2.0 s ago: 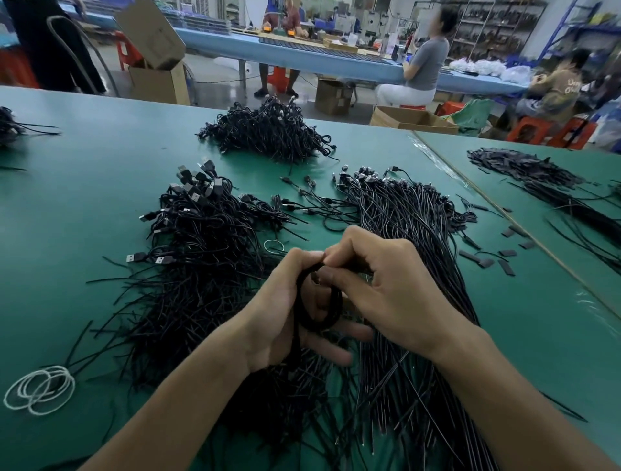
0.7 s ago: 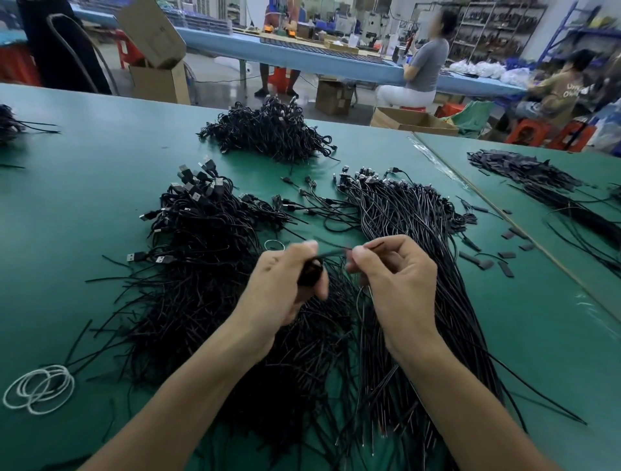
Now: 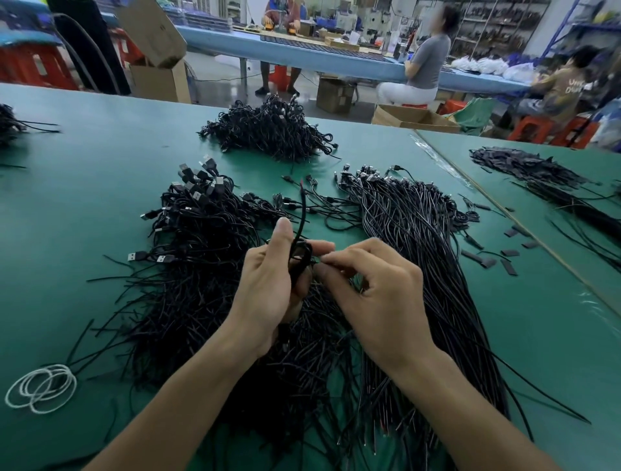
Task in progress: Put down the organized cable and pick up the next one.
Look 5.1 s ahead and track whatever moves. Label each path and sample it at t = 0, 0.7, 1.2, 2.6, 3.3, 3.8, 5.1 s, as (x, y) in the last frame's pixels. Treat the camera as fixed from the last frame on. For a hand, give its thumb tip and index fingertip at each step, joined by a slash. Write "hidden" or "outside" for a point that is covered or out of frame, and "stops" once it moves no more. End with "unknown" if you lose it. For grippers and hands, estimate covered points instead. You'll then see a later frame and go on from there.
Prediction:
black USB cable: (299, 262) (308, 310) (325, 319) (317, 294) (321, 274) (318, 275) (351, 280)
left hand: (280, 216)/(333, 247) (323, 269)/(322, 303) (368, 362)/(357, 352) (344, 276)/(346, 276) (325, 250)/(322, 284) (320, 253)/(325, 271) (359, 290)/(346, 271)
right hand: (319, 266)/(320, 256) (310, 294)/(309, 295) (320, 316)/(307, 285) (343, 263)/(343, 265) (329, 273)/(330, 267) (330, 266)/(333, 268) (354, 268)/(350, 279)

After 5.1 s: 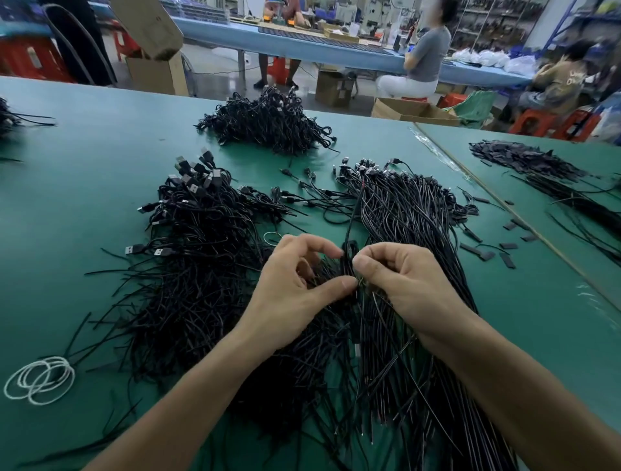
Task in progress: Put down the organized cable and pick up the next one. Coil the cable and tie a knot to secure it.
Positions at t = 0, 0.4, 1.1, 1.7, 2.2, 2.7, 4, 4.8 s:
black USB cable: (349, 270) (338, 260) (341, 265) (337, 293) (286, 203) (281, 200) hidden hidden
black USB cable: hidden hidden hidden hidden hidden (384, 281) (335, 249) (295, 272)
left hand: (357, 281)/(344, 261) (311, 248)/(326, 250) (353, 284)/(336, 276) (351, 282)/(335, 281) (298, 218)/(296, 204) (290, 230)/(299, 196) (338, 249)/(313, 264) (289, 207)/(322, 225)
right hand: (351, 259)/(348, 270) (337, 273)/(335, 285) (346, 265)/(345, 277) (345, 277)/(345, 287) (383, 279)/(388, 275) (380, 274)/(374, 280) (353, 245)/(341, 260) (312, 294)/(318, 317)

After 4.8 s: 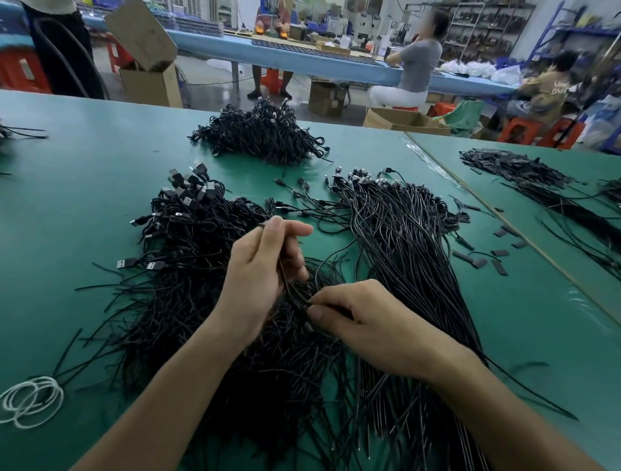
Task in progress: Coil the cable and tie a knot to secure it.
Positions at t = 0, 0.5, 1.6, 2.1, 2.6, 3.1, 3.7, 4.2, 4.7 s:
black USB cable: (289, 286) (325, 292) (293, 278) (334, 304) (323, 310) (313, 282) (270, 267) (274, 255) (306, 272)
left hand: (282, 221)/(316, 239) (338, 255)/(332, 312) (287, 216)/(319, 232) (341, 266)/(341, 317) (337, 263)/(319, 311) (313, 239)/(330, 293) (257, 215)/(271, 268) (258, 217)/(290, 271) (298, 232)/(336, 248)
right hand: (306, 308)/(312, 332) (337, 252)/(337, 266) (297, 291)/(314, 330) (334, 288)/(343, 297) (332, 288)/(344, 289) (323, 249)/(331, 259) (313, 326)/(318, 330) (325, 287)/(325, 294) (319, 280)/(308, 269)

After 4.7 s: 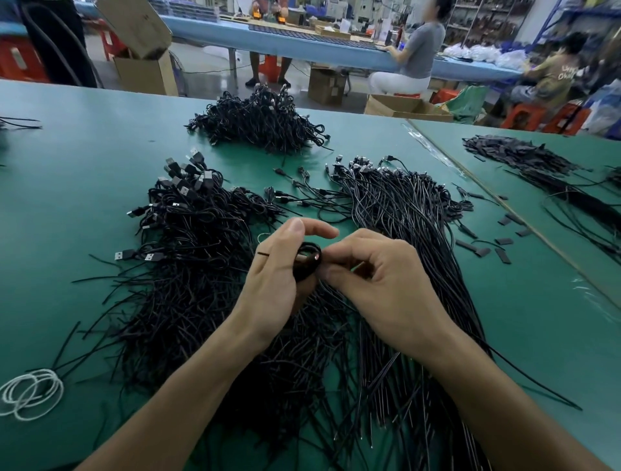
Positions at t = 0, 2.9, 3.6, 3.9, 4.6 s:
black USB cable: (306, 262) (304, 352) (350, 255) (342, 254) (336, 277)
left hand: (297, 221)/(336, 237) (348, 326)/(352, 318) (347, 271)/(346, 259) (339, 267)/(344, 248) (328, 237)/(357, 260)
right hand: (319, 270)/(308, 258) (326, 307)/(323, 298) (356, 259)/(357, 264) (346, 260)/(340, 269) (350, 279)/(342, 284)

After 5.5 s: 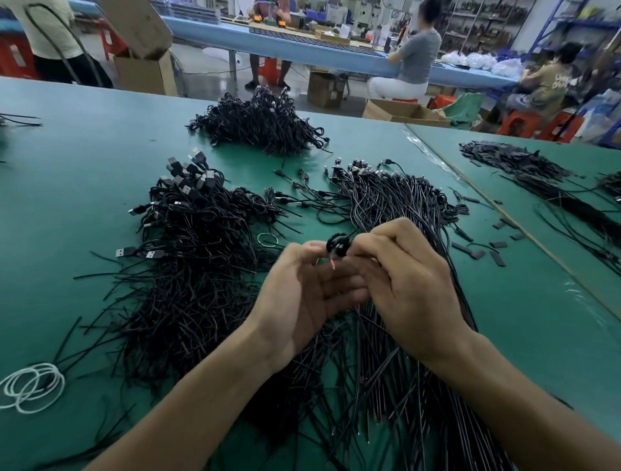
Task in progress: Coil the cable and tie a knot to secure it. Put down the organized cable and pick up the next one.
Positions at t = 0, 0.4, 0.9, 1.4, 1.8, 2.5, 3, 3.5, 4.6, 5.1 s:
black USB cable: (339, 248) (322, 258) (351, 273) (362, 288) (353, 263) (304, 237) (259, 205) hidden hidden hidden
black USB cable: hidden hidden hidden hidden hidden hidden hidden (350, 268) (346, 248) (318, 309)
left hand: (329, 242)/(349, 257) (338, 256)/(327, 235) (357, 281)/(364, 264) (355, 294)/(367, 273) (332, 246)/(350, 273) (315, 246)/(302, 227) (273, 217)/(255, 194) (332, 274)/(352, 265) (345, 255)/(304, 271) (336, 224)/(344, 278)
right hand: (355, 246)/(352, 246) (333, 275)/(331, 276) (352, 273)/(344, 283) (370, 263)/(365, 274) (359, 267)/(355, 279) (381, 299)/(382, 285) (368, 277)/(368, 273) (357, 272)/(350, 277) (379, 253)/(370, 263) (318, 292)/(320, 316)

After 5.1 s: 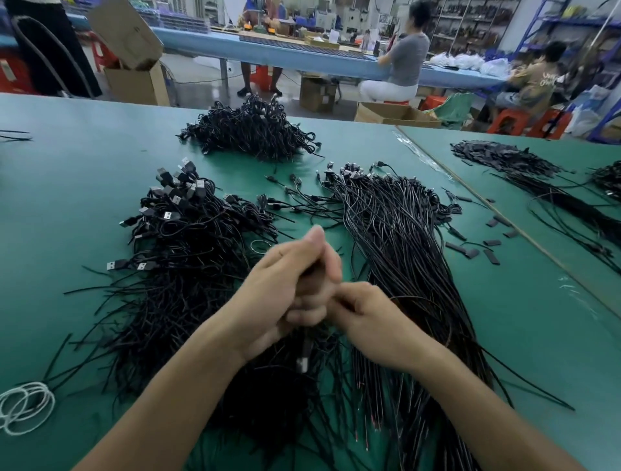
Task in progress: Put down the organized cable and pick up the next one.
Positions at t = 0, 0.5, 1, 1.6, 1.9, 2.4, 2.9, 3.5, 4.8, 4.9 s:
black USB cable: (310, 316) (335, 278) (263, 266) (308, 275) (289, 272) (332, 294) (325, 310) (289, 260) (329, 298) (336, 308)
left hand: (325, 229)/(334, 284) (334, 257)/(338, 309) (238, 199)/(285, 206) (318, 233)/(308, 293) (277, 212)/(321, 218) (345, 255)/(331, 318) (346, 261)/(328, 314) (288, 219)/(306, 270) (335, 262)/(339, 318) (349, 278)/(357, 330)
right hand: (311, 298)/(313, 322) (343, 256)/(350, 257) (305, 295)/(309, 313) (326, 253)/(329, 267) (307, 290)/(311, 313) (340, 280)/(347, 279) (340, 283)/(350, 285) (339, 232)/(334, 247) (358, 241)/(352, 248) (355, 245)/(350, 256)

